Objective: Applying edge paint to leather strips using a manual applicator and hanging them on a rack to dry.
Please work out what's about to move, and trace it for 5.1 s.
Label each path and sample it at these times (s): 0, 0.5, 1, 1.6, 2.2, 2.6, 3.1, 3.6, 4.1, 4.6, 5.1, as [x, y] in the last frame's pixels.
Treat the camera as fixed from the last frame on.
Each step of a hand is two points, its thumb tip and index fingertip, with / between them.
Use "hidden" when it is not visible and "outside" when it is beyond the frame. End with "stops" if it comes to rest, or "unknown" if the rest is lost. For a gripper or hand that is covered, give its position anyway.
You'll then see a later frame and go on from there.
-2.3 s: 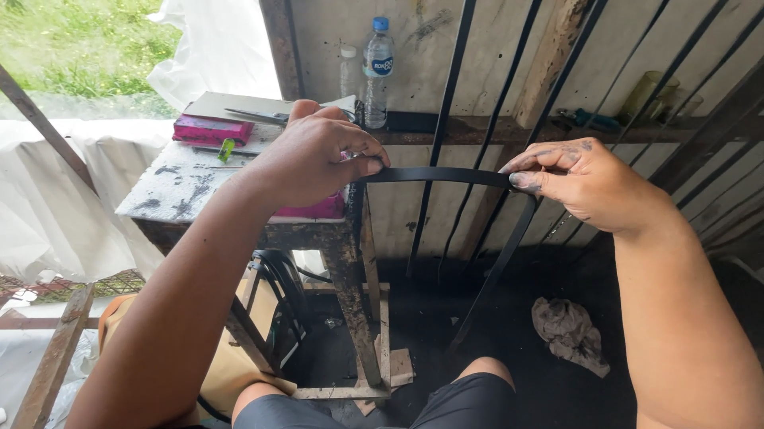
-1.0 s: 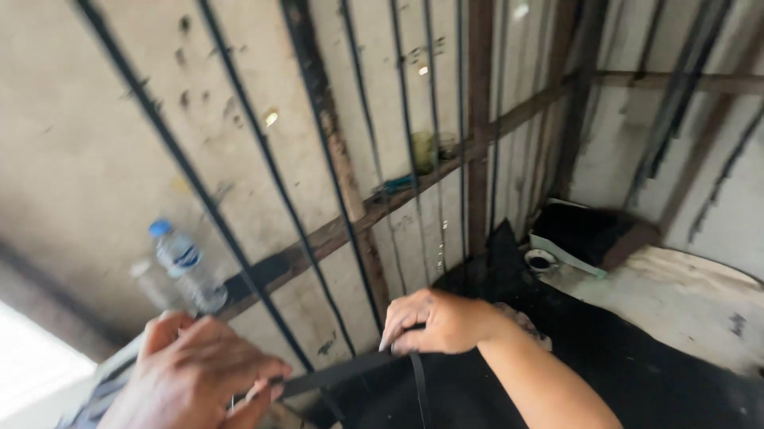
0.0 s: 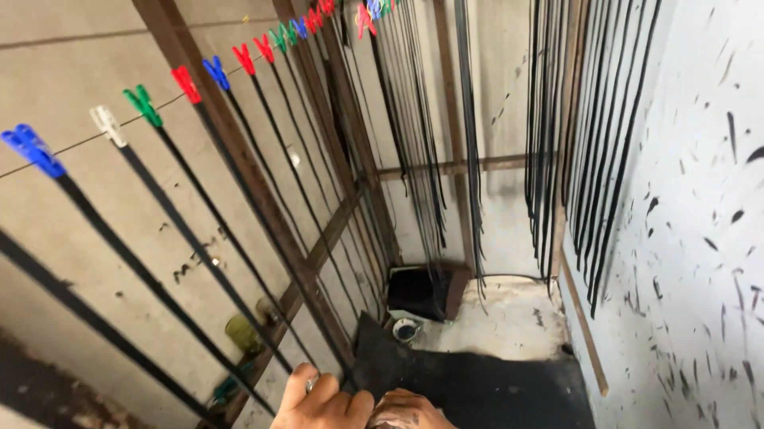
black leather strip: outside [429, 368] [466, 319] [473, 258] [459, 172] [444, 140] [441, 128] [442, 125] [440, 120] [440, 122] [427, 122]
red clothespin: [364, 20] [364, 20] [364, 20] [364, 20] [364, 20] [364, 16] [374, 12] [383, 13] [386, 8] [387, 10] [381, 6]
left hand: [375, 411]/[351, 423] [421, 332]/[413, 327] [438, 317]/[441, 282] [400, 209]/[394, 181] [381, 59]/[351, 46] [373, 39]/[350, 33] [338, 20]/[354, 4] [349, 7]/[360, 7] outside outside [359, 9]/outside
right hand: [375, 426]/[364, 423] [424, 347]/[417, 338] [467, 296]/[466, 295] [479, 220]/[477, 216] [462, 128]/[465, 123] [439, 87]/[439, 77] [433, 57]/[423, 44] [432, 50]/[417, 33] [433, 41]/[415, 25] [429, 47]/[414, 28] [413, 59]/[403, 41]

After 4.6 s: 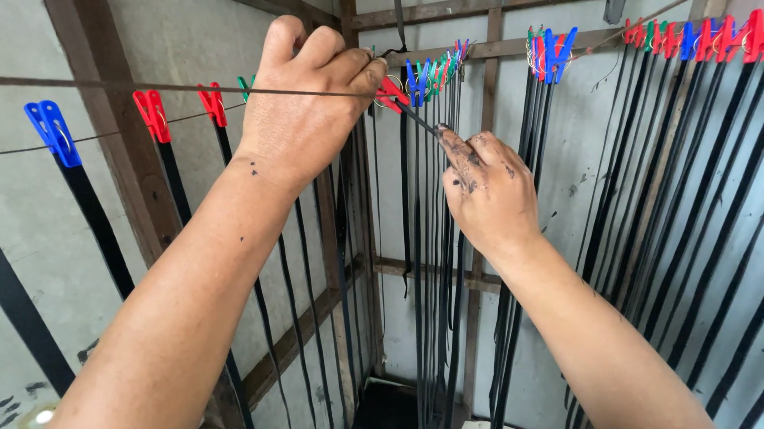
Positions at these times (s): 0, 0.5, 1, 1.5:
black leather strip: [458, 298] [434, 299] [402, 317] [380, 302]
red clothespin: [392, 94] [377, 83] [364, 82] [367, 83]
left hand: [355, 63]/[375, 58] [345, 81]/[378, 44] [334, 91]/[364, 68] [334, 89]/[368, 69]
right hand: [464, 166]/[443, 131] [432, 182]/[419, 149] [387, 209]/[380, 168] [378, 205]/[373, 163]

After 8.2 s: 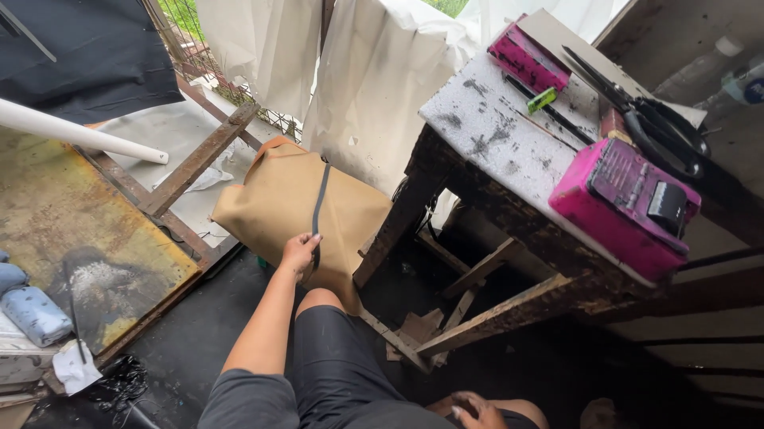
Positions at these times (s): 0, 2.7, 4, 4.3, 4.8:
black leather strip: [319, 209] [470, 361] [581, 185] [564, 110] [551, 89]
left hand: [317, 235]/[317, 236] [403, 313]/[412, 292] [498, 157]/[512, 137] [500, 62]/[506, 49] [481, 47]/[502, 32]
right hand: [456, 406]/[453, 396] [559, 427]/[554, 407] [744, 264]/[740, 258] [679, 214]/[678, 194] [680, 187]/[661, 174]

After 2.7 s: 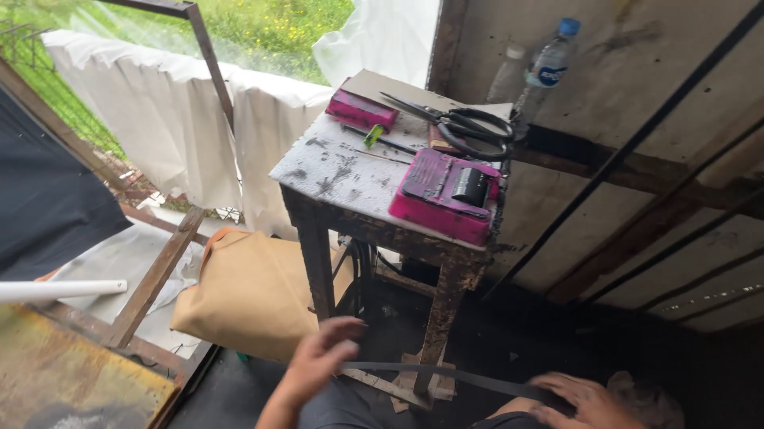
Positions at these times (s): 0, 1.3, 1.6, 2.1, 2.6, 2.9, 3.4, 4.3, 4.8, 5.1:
black leather strip: [442, 373] [379, 187] [358, 139] [353, 127] [422, 168] [419, 166] [429, 170] [477, 182] [486, 185] [493, 188]
left hand: [349, 345]/[354, 324] [319, 186]/[323, 169] [298, 122]/[302, 112] [298, 114]/[310, 100] [401, 168]/[406, 153] [399, 161]/[403, 153] [410, 166]/[411, 158] [449, 179]/[451, 168] stops
right hand: [535, 405]/[530, 389] [510, 203]/[504, 201] [475, 184]/[467, 170] [469, 164]/[456, 160] [474, 172]/[465, 174] [470, 173]/[460, 175] [481, 180]/[469, 178] [533, 195]/[521, 191] [575, 201]/[567, 198] [607, 212]/[594, 210]

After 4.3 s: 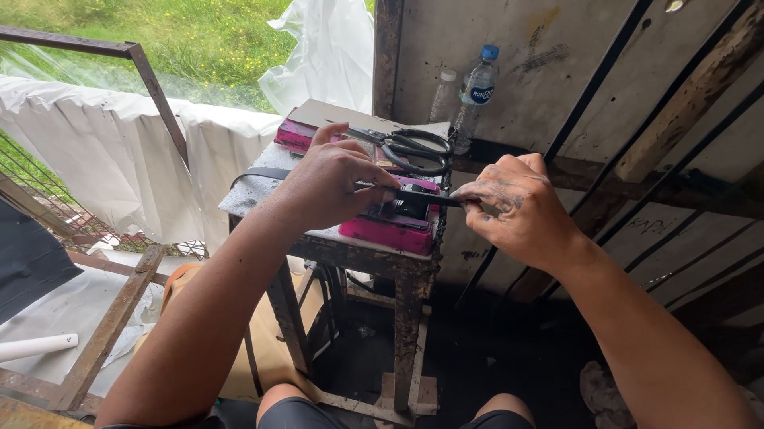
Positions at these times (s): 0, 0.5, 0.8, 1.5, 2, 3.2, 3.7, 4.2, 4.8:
black leather strip: [418, 197] [426, 199] [433, 201] [452, 197] [455, 195] [376, 186] [369, 187] [415, 198] [454, 207]
left hand: [392, 196]/[393, 186] [393, 198]/[394, 186] [392, 199]/[398, 189] [389, 190]/[393, 182] [380, 169]/[386, 172] [322, 178]/[321, 162] [316, 173]/[317, 161] [368, 189]/[367, 179] [411, 202]/[411, 192]
right hand: [468, 204]/[457, 202] [505, 206]/[497, 205] [534, 213]/[523, 213] [585, 219]/[576, 213] [582, 210]/[562, 208] [448, 195]/[438, 193] [443, 198]/[428, 196] [492, 212]/[479, 208] [533, 221]/[520, 213]

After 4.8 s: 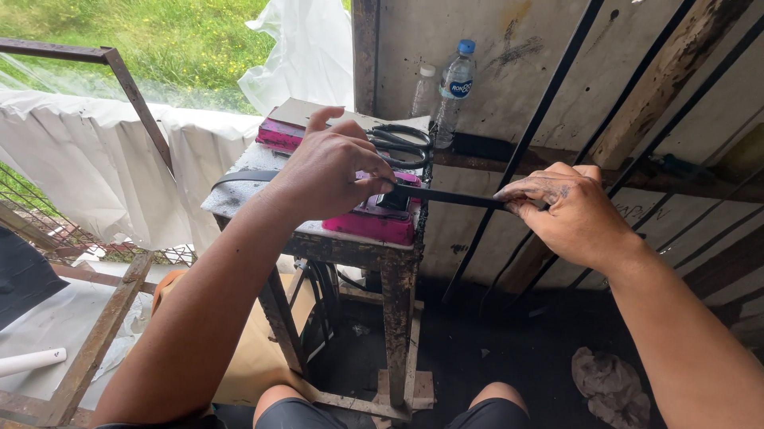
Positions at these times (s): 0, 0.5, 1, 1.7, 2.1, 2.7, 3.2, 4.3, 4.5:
black leather strip: [436, 195] [437, 194] [373, 181] [387, 186] [430, 194] [448, 199] [401, 186] [436, 195] [444, 197]
left hand: [394, 191]/[393, 182] [413, 188]/[409, 177] [328, 182]/[325, 167] [342, 180]/[341, 169] [385, 190]/[385, 178] [409, 187]/[404, 176] [367, 187]/[362, 171] [388, 190]/[388, 178] [397, 189]/[396, 179]
right hand: [513, 205]/[500, 198] [478, 197]/[462, 195] [429, 184]/[417, 183] [452, 195]/[443, 191] [496, 204]/[487, 197] [499, 200]/[478, 201] [450, 183]/[437, 185] [499, 205]/[487, 200] [510, 207]/[495, 202]

